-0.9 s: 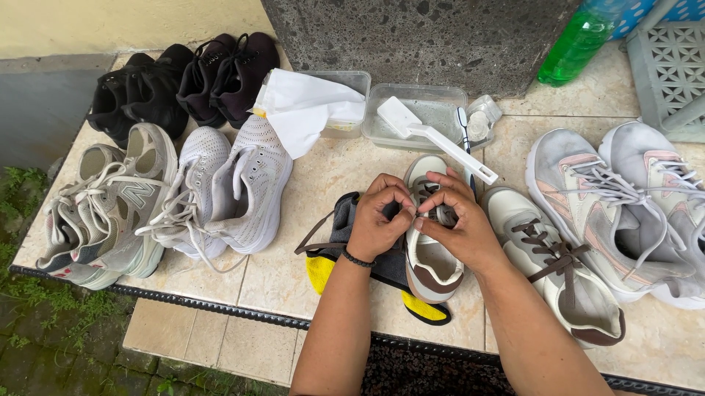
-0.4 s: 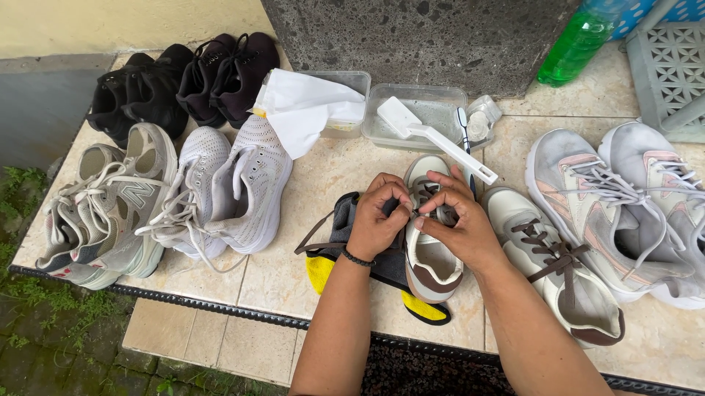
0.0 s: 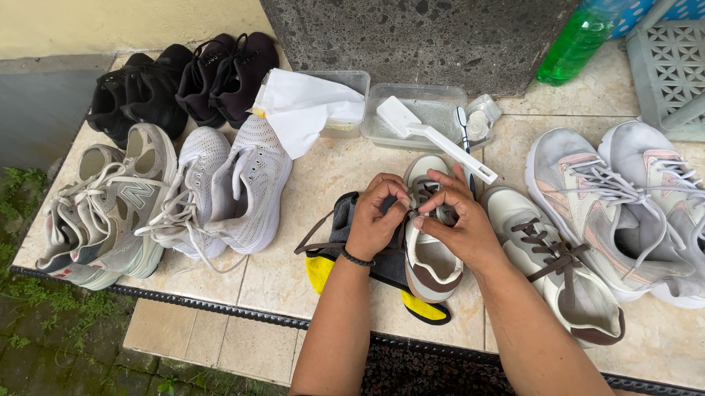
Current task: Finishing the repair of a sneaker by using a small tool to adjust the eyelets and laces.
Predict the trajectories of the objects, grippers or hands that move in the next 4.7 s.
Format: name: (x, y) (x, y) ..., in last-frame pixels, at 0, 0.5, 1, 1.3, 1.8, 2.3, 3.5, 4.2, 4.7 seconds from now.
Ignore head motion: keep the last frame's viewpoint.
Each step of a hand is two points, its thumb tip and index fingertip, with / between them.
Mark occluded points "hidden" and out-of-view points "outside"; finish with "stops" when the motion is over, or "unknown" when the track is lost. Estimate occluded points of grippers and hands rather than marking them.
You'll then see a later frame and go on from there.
left hand: (406, 198)/(406, 202) (385, 185)/(390, 192) (364, 181)/(371, 185) (362, 183)/(366, 185) (370, 185)/(374, 185) (423, 224)/(419, 204) (418, 211)/(417, 210) (407, 205)/(403, 210) (385, 186)/(382, 188)
right hand: (413, 222)/(422, 210) (415, 221)/(422, 211) (416, 222)/(423, 211) (416, 222)/(422, 210) (419, 219)/(418, 213) (425, 213)/(427, 210) (414, 227)/(423, 210) (422, 224)/(419, 210) (425, 225)/(423, 214)

